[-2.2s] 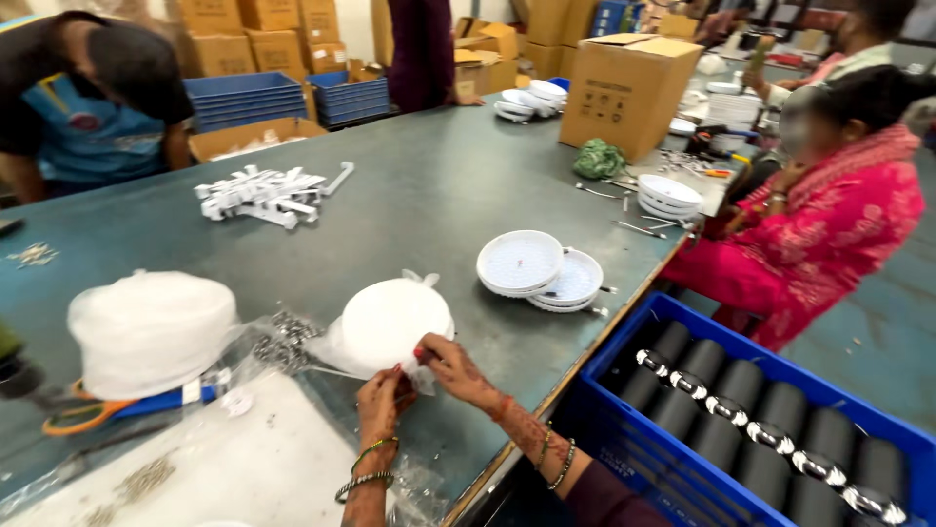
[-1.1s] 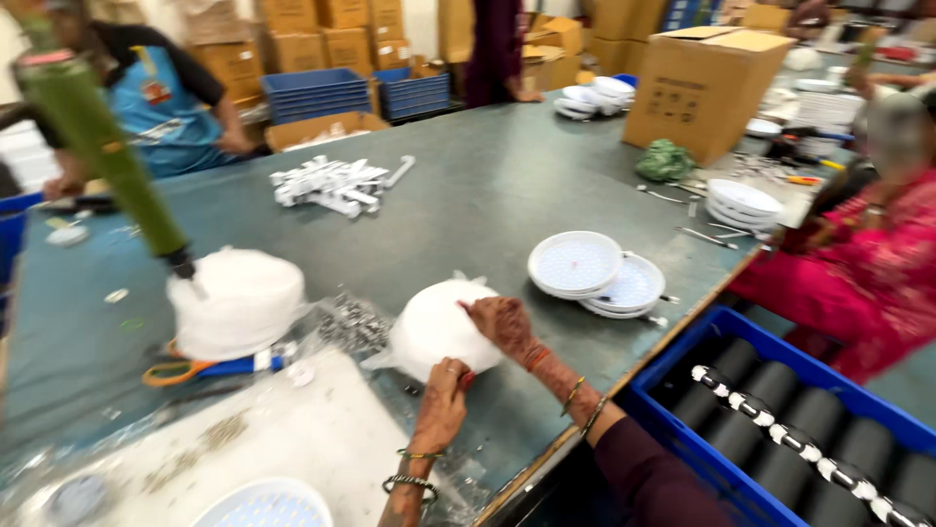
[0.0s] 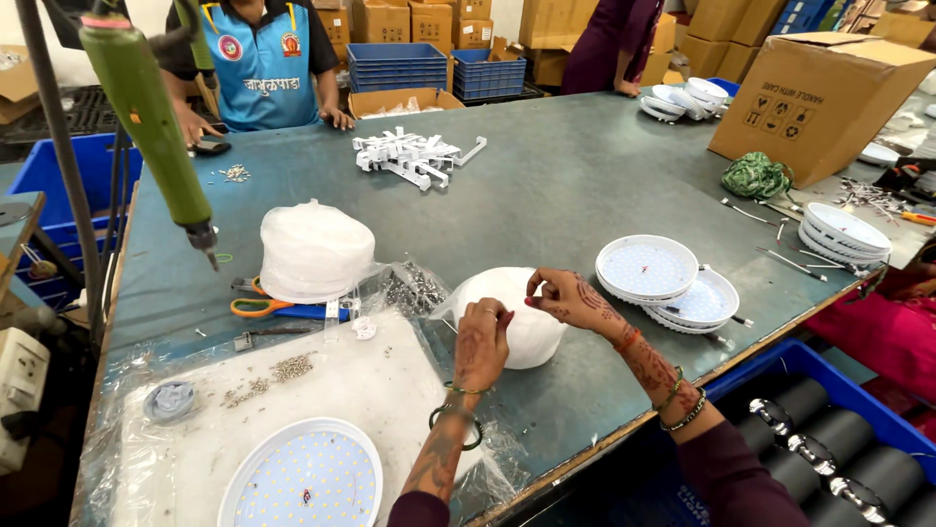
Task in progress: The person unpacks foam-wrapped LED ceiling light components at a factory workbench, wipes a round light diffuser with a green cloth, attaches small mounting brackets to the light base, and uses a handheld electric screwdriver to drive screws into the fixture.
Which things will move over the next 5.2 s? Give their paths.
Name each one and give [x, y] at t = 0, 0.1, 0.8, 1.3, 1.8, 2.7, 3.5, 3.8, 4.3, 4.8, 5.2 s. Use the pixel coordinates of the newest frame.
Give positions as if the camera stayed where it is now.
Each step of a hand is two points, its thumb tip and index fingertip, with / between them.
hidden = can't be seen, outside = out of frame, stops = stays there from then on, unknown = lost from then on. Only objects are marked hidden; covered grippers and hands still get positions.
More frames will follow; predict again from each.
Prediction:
round white diffuser cover: hidden hidden hidden [496, 290] [469, 295] [408, 468] outside outside [308, 440] [304, 444] [314, 462]
left hand: [508, 318]/[504, 317] [513, 329]/[512, 325] [494, 384]/[496, 380] [478, 417]/[484, 396] [476, 415]/[479, 395] [380, 503]/[368, 488] outside outside [278, 478]/[227, 451] [284, 489]/[208, 434] [285, 506]/[219, 459]
right hand: [528, 305]/[537, 298] [532, 312]/[536, 296] [548, 246]/[547, 241] [510, 275]/[511, 237] [487, 333]/[475, 296] [457, 421]/[438, 402] [362, 399]/[363, 393] [354, 418]/[328, 400] [375, 410]/[358, 389] [380, 443]/[366, 377] [379, 451]/[371, 392]

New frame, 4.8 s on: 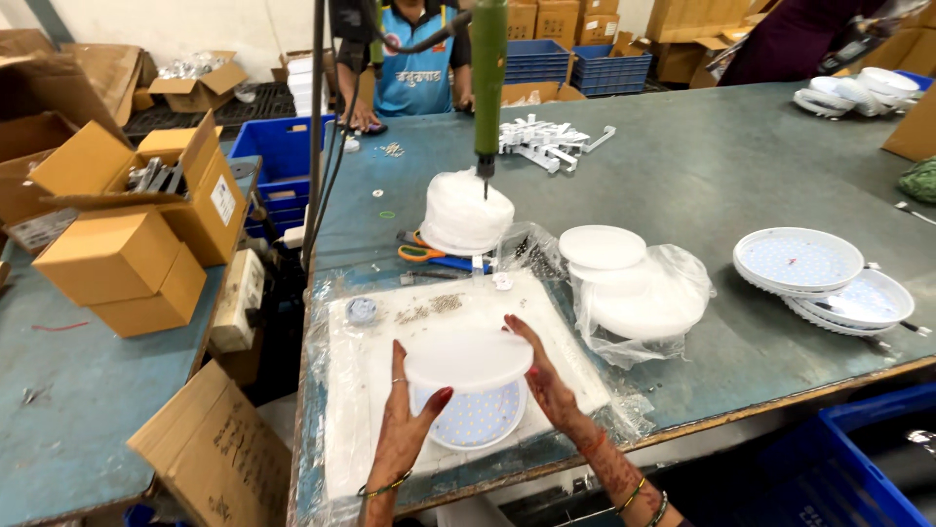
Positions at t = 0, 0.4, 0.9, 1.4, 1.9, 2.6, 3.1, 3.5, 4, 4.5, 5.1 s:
plastic bag of white diffusers: [643, 299] [643, 299] [643, 299] [667, 299] [664, 299] [653, 289] stops
round white diffuser cover: [467, 360] [468, 379] [468, 388] [465, 408] [463, 414] [472, 403] [471, 397] stops
round white diffuser cover: [603, 246] [603, 246] [603, 246] [604, 241] [599, 221] stops
left hand: [450, 391]/[393, 342] [443, 410]/[392, 366] [446, 420]/[418, 376] [439, 430]/[416, 393] [431, 434]/[412, 399] [432, 422]/[423, 395] [434, 413]/[424, 389] stops
right hand: [532, 368]/[513, 320] [526, 377]/[514, 334] [509, 390]/[506, 354] [552, 279]/[539, 252] [550, 279]/[531, 260] [547, 275]/[530, 261] [573, 309]/[555, 297] [566, 305]/[561, 299] [541, 315]/[530, 309] [569, 298]/[549, 286] [566, 320]/[560, 316]

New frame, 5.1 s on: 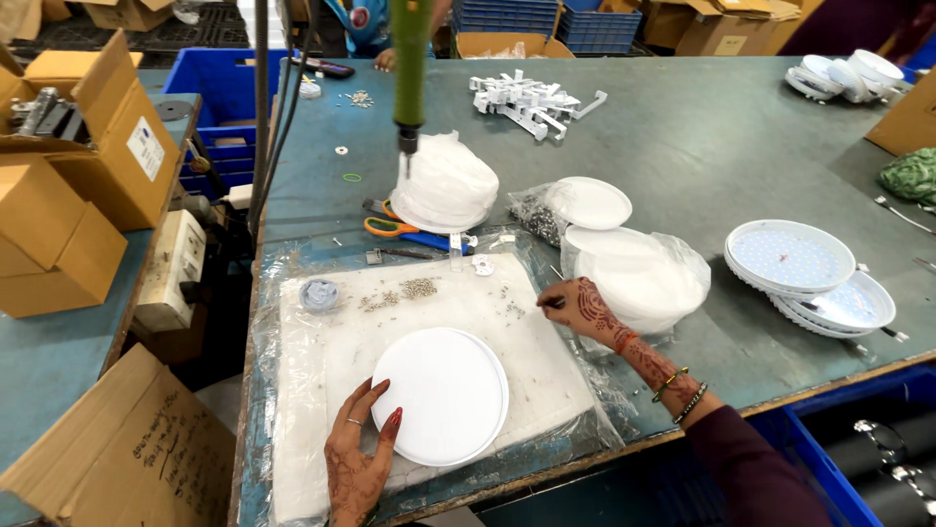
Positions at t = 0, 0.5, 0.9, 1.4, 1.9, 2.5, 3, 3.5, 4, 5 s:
round white diffuser cover: [440, 395] [441, 392] [441, 389] [424, 378] [427, 388] [419, 408] [420, 375] [410, 377] [379, 398] [379, 398]
small cardboard screw box: hidden hidden hidden hidden [337, 183] [337, 183] [337, 177] [303, 210] [321, 389] [395, 365]
left hand: [396, 413]/[384, 383] [401, 402]/[370, 367] [411, 401]/[374, 369] [382, 402]/[349, 371] [391, 403]/[356, 377] [358, 410]/[350, 383] [392, 382]/[370, 368] [379, 393]/[345, 380] [254, 395]/[307, 338] [358, 359]/[345, 331]
right hand: [546, 309]/[540, 304] [489, 359]/[479, 335] [491, 376]/[481, 348] [504, 375]/[494, 333] [476, 335]/[466, 314] [413, 252]/[397, 237] [334, 195]/[343, 171] [333, 222]/[324, 208] [361, 343]/[347, 350] [468, 298]/[444, 288]

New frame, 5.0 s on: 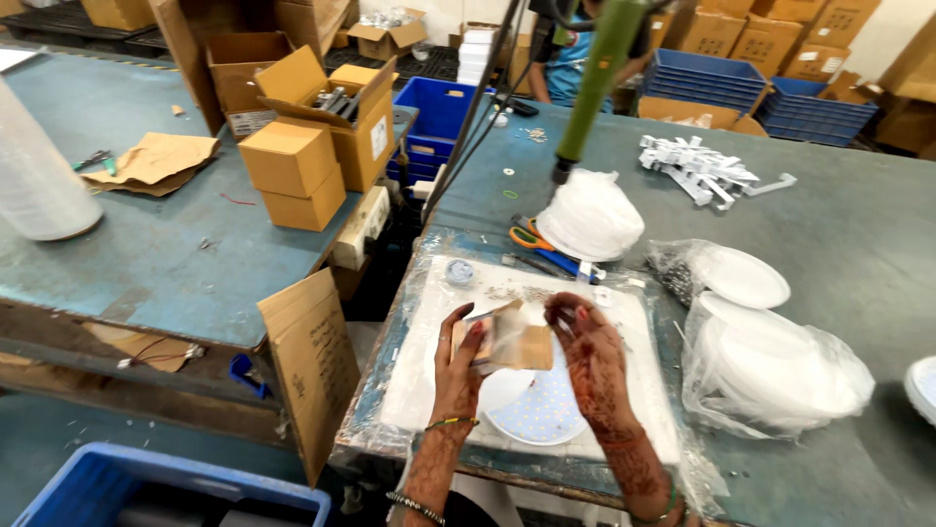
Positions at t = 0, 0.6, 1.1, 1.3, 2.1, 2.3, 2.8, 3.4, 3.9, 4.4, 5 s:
small cardboard screw box: [506, 340] [584, 317] [590, 315] [587, 315] [586, 315] [579, 314] [546, 283] [521, 279] [535, 298] [525, 289] [488, 215]
left hand: [475, 331]/[472, 308] [590, 311]/[571, 289] [598, 308]/[583, 281] [594, 308]/[579, 282] [577, 307]/[563, 292] [571, 311]/[564, 303] [550, 290]/[549, 280] [519, 286]/[519, 275] [535, 319]/[519, 286] [529, 305]/[510, 280] [442, 273]/[426, 255]
right hand: [582, 312]/[564, 297] [610, 321]/[597, 308] [609, 320]/[597, 305] [610, 321]/[598, 307] [612, 317]/[604, 300] [607, 320]/[616, 294] [651, 293]/[644, 303] [645, 293]/[638, 303] [588, 258]/[580, 263] [542, 266]/[523, 264] [496, 227]/[489, 220]

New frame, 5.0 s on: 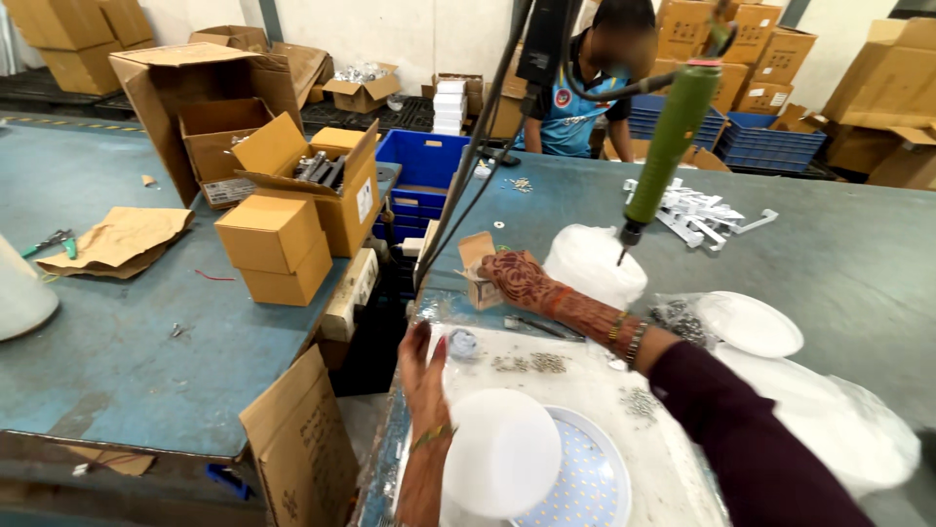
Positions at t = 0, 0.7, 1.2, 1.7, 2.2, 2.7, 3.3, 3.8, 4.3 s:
round white diffuser cover: [499, 452] [501, 450] [517, 438] [441, 448] [618, 447] [688, 464] stops
small cardboard screw box: [484, 275] [474, 299] stops
left hand: [442, 345]/[422, 325] [491, 503]/[435, 439] [462, 440]/[434, 403] [402, 469]/[368, 442] [589, 504]/[630, 472] outside outside outside outside
right hand: [493, 286]/[485, 279] [551, 450]/[530, 384] [577, 398]/[556, 368] [699, 460]/[694, 450] outside/[745, 509] outside outside outside [770, 520]/[763, 520]

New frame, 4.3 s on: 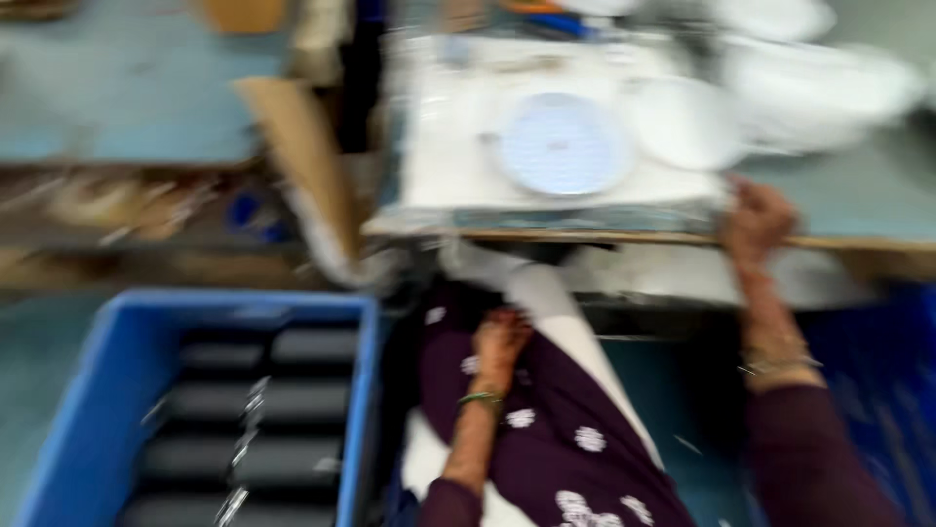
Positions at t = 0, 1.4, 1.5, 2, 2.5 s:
left hand: [511, 293]/[511, 295] [530, 314]/[536, 304] [538, 317]/[542, 306] [606, 346]/[616, 342] [645, 348]/[648, 352]
right hand: [743, 181]/[737, 184] [729, 185]/[728, 212] [734, 189]/[734, 215] [716, 211]/[719, 226] [697, 221]/[701, 231]

